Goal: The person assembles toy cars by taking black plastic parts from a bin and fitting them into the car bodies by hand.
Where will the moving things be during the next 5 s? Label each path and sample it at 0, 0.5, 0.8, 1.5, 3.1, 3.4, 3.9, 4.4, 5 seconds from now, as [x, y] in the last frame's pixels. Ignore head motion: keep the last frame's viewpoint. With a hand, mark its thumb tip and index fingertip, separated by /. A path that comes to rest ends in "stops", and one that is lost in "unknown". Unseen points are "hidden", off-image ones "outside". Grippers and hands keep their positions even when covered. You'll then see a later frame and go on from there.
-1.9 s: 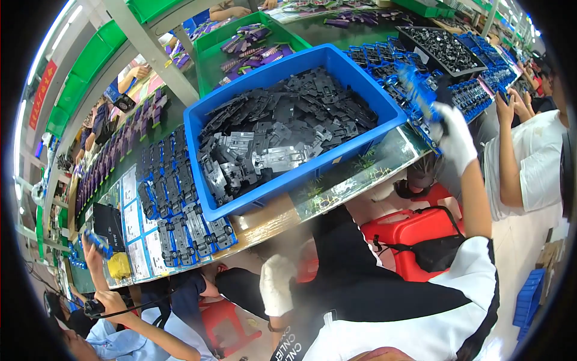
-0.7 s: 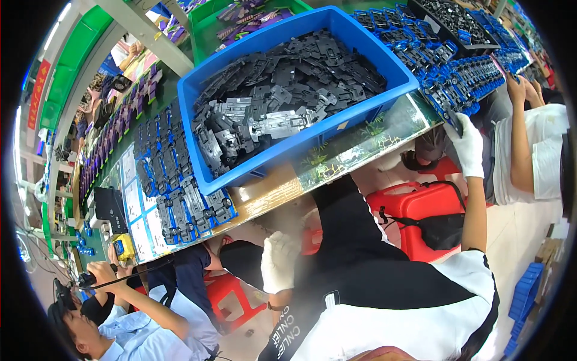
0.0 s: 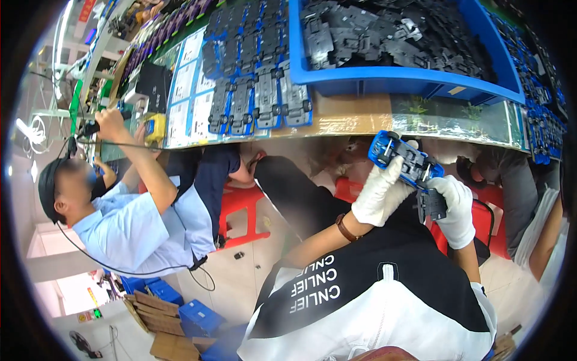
blue toy car body: [406, 162] [385, 171] [378, 168] [365, 160] [359, 163] [354, 164] [362, 164] stops
black plastic chassis plate: [431, 204] [392, 176] [381, 169] [366, 163] [358, 170] [353, 168] [361, 171] [363, 165] [363, 170]
left hand: [396, 160]/[400, 136] [337, 170]/[374, 142] [336, 180]/[371, 141] [361, 163]/[349, 133] [365, 167]/[349, 141] [365, 160]/[349, 142] [367, 172]/[349, 142] [365, 158]/[355, 139] [367, 167]/[357, 143]
right hand: [430, 199]/[433, 188] [384, 216]/[411, 146] [379, 185]/[393, 138] [387, 177]/[395, 139] [387, 176]/[392, 146] [367, 190]/[373, 153] [390, 179]/[387, 152] [393, 175]/[387, 156] [384, 180]/[389, 153]

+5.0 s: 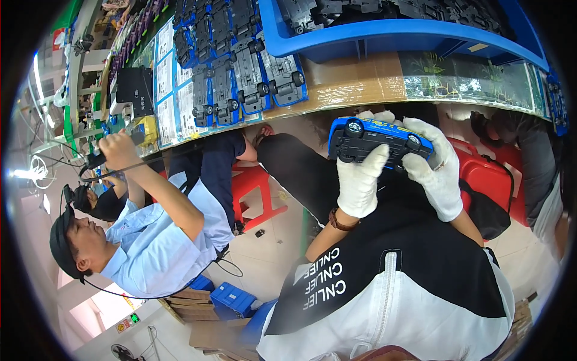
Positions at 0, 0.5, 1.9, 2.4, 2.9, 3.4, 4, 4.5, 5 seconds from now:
blue toy car body: [380, 138] [401, 142] [395, 142] [391, 141] [377, 146] [368, 147] [373, 149] [370, 150] [365, 146]
black plastic chassis plate: [380, 148] [400, 155] [394, 150] [391, 145] [374, 151] [367, 151] [371, 155] [369, 151] [365, 148]
left hand: [386, 146]/[369, 115] [383, 152]/[368, 120] [383, 139]/[374, 126] [347, 129]/[366, 122] [328, 133]/[349, 120] [350, 147]/[351, 121] [326, 137]/[349, 121] [320, 154]/[358, 118] [361, 139]/[349, 117]
right hand: [406, 160]/[409, 123] [405, 161]/[418, 129] [412, 154]/[415, 124] [410, 151]/[414, 125] [392, 165]/[396, 140] [389, 167]/[394, 137] [388, 174]/[393, 141] [391, 156]/[396, 129] [379, 173]/[387, 128]

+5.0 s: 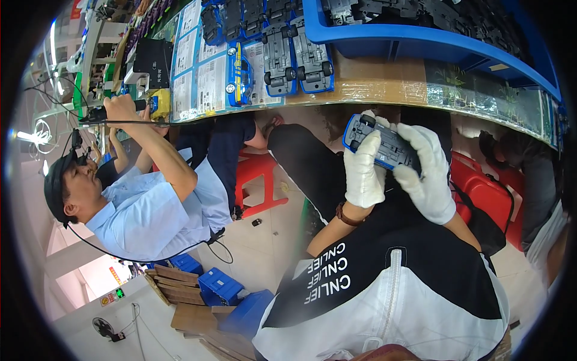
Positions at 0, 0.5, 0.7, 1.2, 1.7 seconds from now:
blue toy car body: [382, 143] [391, 147] [384, 145] [384, 143] [391, 154]
black plastic chassis plate: [382, 145] [388, 155] [382, 151] [384, 144] [393, 156]
left hand: [379, 136]/[369, 114] [389, 153]/[382, 121] [379, 144]/[373, 119] [340, 145]/[376, 116] [355, 137]/[393, 133]
right hand: [393, 171]/[406, 129] [403, 174]/[409, 139] [393, 176]/[412, 136] [395, 169]/[409, 138] [392, 179]/[408, 149]

